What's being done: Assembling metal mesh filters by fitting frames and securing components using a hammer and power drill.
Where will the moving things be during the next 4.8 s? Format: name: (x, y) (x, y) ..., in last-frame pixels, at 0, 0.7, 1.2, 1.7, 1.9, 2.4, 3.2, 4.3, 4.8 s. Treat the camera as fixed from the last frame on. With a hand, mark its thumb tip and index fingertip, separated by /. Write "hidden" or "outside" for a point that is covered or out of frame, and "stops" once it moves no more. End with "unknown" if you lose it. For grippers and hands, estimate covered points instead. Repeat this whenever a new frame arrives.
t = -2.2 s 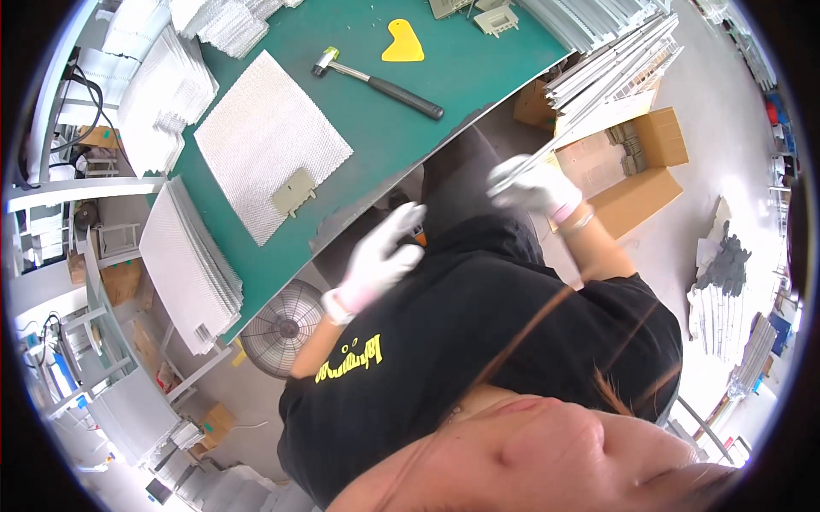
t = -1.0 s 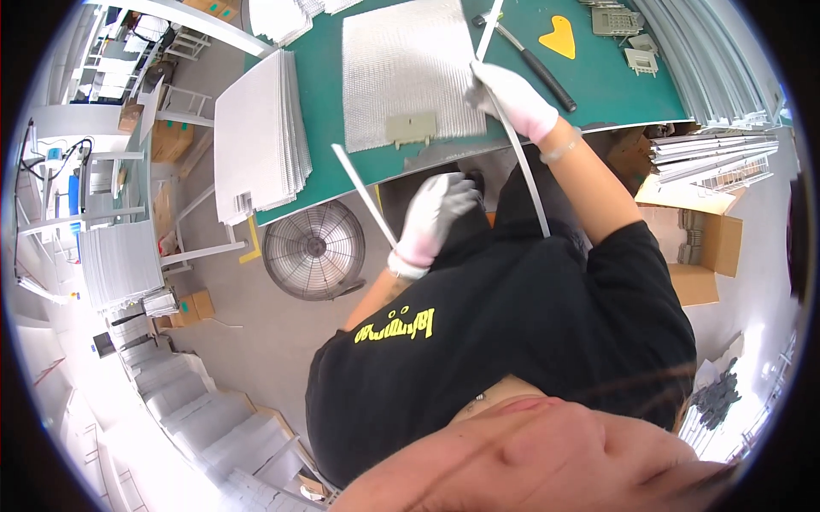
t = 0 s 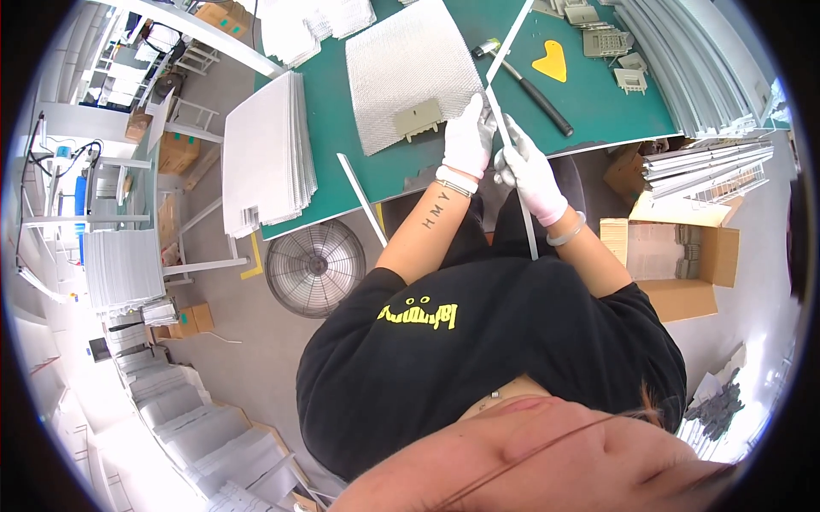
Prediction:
folding aluminium frame strip: (523, 198) (524, 202) (545, 168) (544, 167) (563, 165) (578, 190) (475, 209) (486, 144) (483, 136)
layered mesh panel with plastic latch: (410, 73) (410, 73) (410, 73) (400, 90) (425, 79) (455, 74) (286, 40) outside outside
left hand: (488, 107)/(493, 104) (475, 95)/(485, 97) (437, 158)/(435, 137) (372, 150)/(367, 124) (387, 143)/(378, 120) (400, 149)/(387, 119) (252, 197)/(234, 186) (306, 94)/(280, 76) (306, 103)/(283, 86)
right hand: (505, 149)/(502, 119) (502, 146)/(497, 117) (479, 94)/(475, 93) (500, 107)/(481, 91) (534, 108)/(500, 81) (551, 99)/(539, 81) (467, 47)/(457, 19) (511, 11)/(522, 13) (510, 20)/(518, 17)

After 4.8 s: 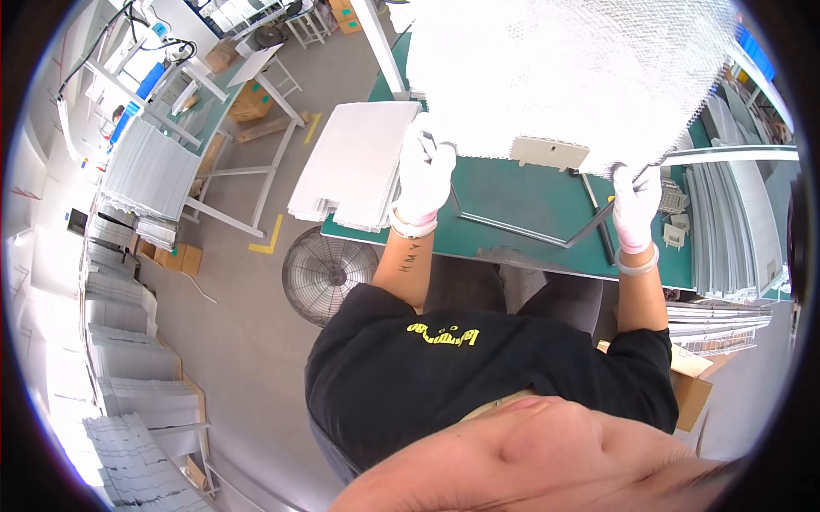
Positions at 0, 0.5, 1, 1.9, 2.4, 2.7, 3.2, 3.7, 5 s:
folding aluminium frame strip: (566, 243) (572, 231) (570, 232) (574, 226) (574, 196) (562, 214) (574, 222) (575, 203) (581, 204)
layered mesh panel with plastic latch: (570, 77) (553, 80) (533, 90) (537, 164) (543, 223) (525, 281) (529, 291) (537, 256) (542, 159)
left hand: (450, 147)/(442, 123) (453, 143)/(446, 116) (468, 170)/(462, 156) (467, 175)/(464, 153) (464, 272)/(484, 263) (457, 252)/(487, 232) (512, 223)/(513, 221) (540, 214)/(540, 209) (451, 133)/(452, 128)
right hand: (618, 164)/(624, 165) (619, 160)/(623, 171) (579, 186)/(581, 172) (597, 191)/(599, 173) (639, 281)/(651, 278) (612, 348)/(620, 329) (616, 341)/(620, 320) (637, 312)/(630, 292) (633, 146)/(617, 115)

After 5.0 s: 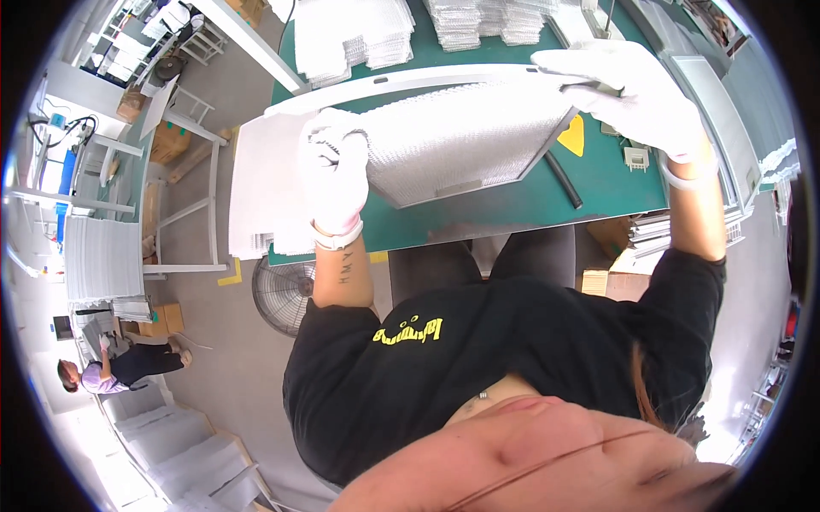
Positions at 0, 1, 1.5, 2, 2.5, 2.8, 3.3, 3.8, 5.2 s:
folding aluminium frame strip: (523, 177) (504, 191) (499, 191) (507, 188) (553, 98) (600, 172) (554, 147) (549, 142) (548, 143)
layered mesh panel with plastic latch: (461, 138) (443, 152) (435, 153) (439, 151) (481, 125) (539, 161) (431, 92) (422, 90) (427, 95)
black-handled hammer: (561, 177) (561, 177) (561, 177) (561, 177) (569, 206) (571, 219) (616, 170) (574, 158) (621, 153)
left hand: (348, 134)/(347, 130) (357, 118)/(319, 105) (335, 123)/(306, 101) (338, 129)/(320, 110) (443, 73)/(463, 28) (591, 126)/(614, 106) (549, 103)/(564, 93) (542, 96)/(542, 90) (564, 114)/(540, 99)
right hand: (574, 89)/(546, 57) (511, 106)/(455, 86) (505, 104)/(453, 83) (523, 99)/(483, 71) (546, 168)/(549, 153) (569, 180)/(577, 153) (610, 182)/(624, 158) (562, 186)/(579, 151) (602, 179)/(620, 143)

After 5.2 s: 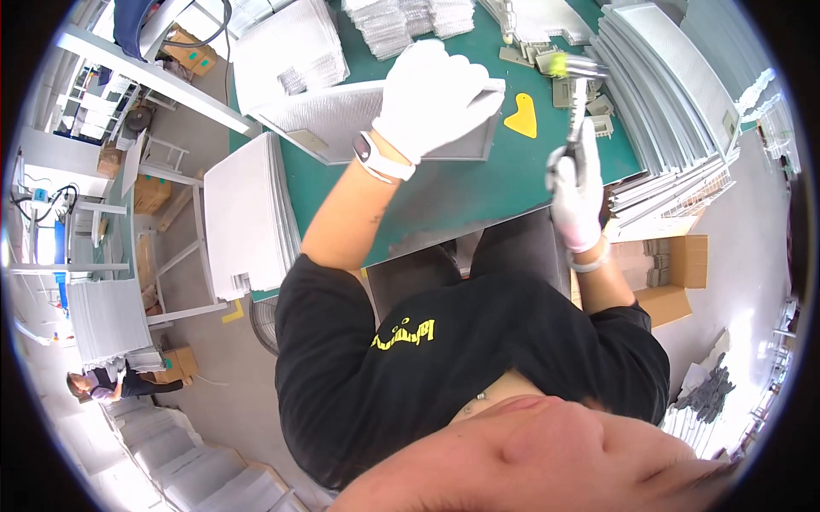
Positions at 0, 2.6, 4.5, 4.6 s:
folding aluminium frame strip: (491, 134) (360, 77) (470, 190) (522, 221)
layered mesh panel with plastic latch: (359, 115) (366, 120) (426, 228) (468, 255)
black-handled hammer: (574, 128) (540, 138) stops
power drill with grey screw feeder: hidden (454, 42) hidden (463, 60)
left hand: (503, 101)/(474, 92) (516, 87)/(508, 84) (384, 189)/(362, 177) (443, 204)/(427, 203)

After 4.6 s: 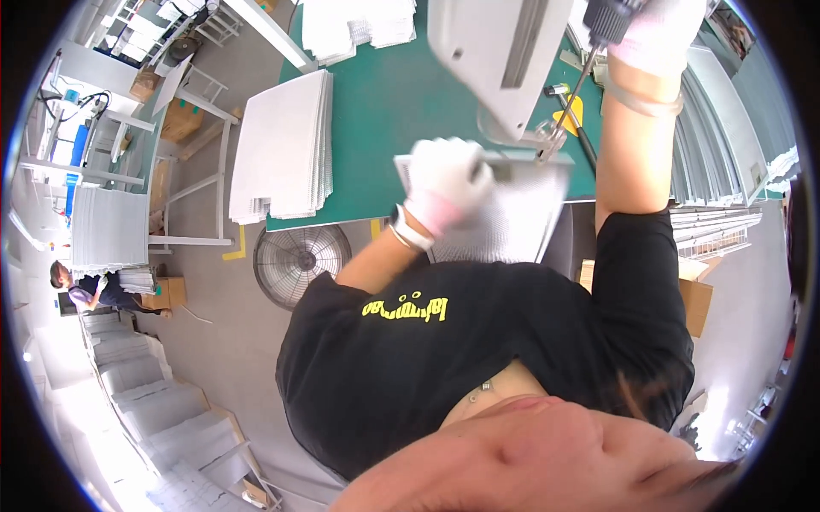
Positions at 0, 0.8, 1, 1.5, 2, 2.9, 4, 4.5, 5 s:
folding aluminium frame strip: (557, 205) (550, 212) (571, 232) (562, 212) (600, 172) (741, 178) (730, 114) stops
layered mesh panel with plastic latch: (500, 224) (537, 228) (552, 241) (547, 229) (565, 212) (734, 132) (726, 88) stops
power drill with grey screw feeder: (532, 51) (501, 113) (542, 125) (530, 105) (659, 42) outside stops
notched metal mesh sheet: (277, 145) (277, 145) (277, 145) (277, 145) (277, 145) (282, 138) (453, 141) (453, 121) (453, 121)
notched metal mesh sheet: hidden hidden hidden hidden outside outside outside (361, 3) outside
left hand: (488, 169)/(473, 165) (525, 229)/(523, 203) (530, 238)/(537, 208) (531, 218)/(531, 186) (525, 183)/(515, 162) (296, 180)/(262, 181) (493, 206)/(469, 184) (350, 35)/(328, 33) outside

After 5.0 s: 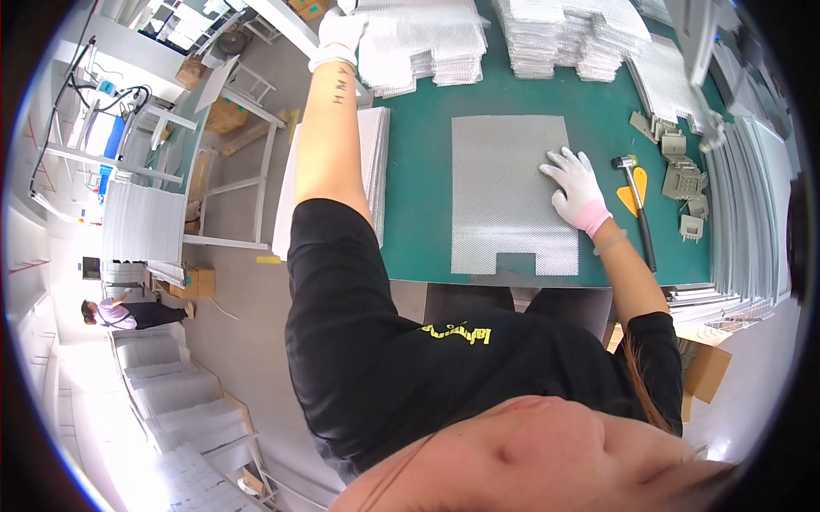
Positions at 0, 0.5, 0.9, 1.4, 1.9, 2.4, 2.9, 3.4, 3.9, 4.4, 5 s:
notched metal mesh sheet: (416, 28) (506, 115) (536, 193) (529, 199) stops
notched metal mesh sheet: (568, 15) (568, 15) (568, 15) (568, 15) (568, 15) (568, 15) (625, 43) (647, 48) (625, 24) (577, 123) (528, 199)
left hand: (359, 11)/(349, 7) (412, 142)/(414, 116) (488, 251)/(471, 221) (488, 248)/(467, 218) (486, 249)/(463, 220) (578, 29)/outside outside outside outside (496, 173)/(483, 128) (495, 238)/(466, 196)
right hand: (563, 195)/(546, 168) (584, 203)/(586, 175) (582, 246)/(618, 208) (575, 242)/(604, 207) (574, 241)/(593, 212) (663, 54)/(680, 55) (648, 3)/outside (662, 17)/(670, 0) (655, 22)/(652, 8) (638, 195)/(659, 149) (577, 251)/(586, 224)

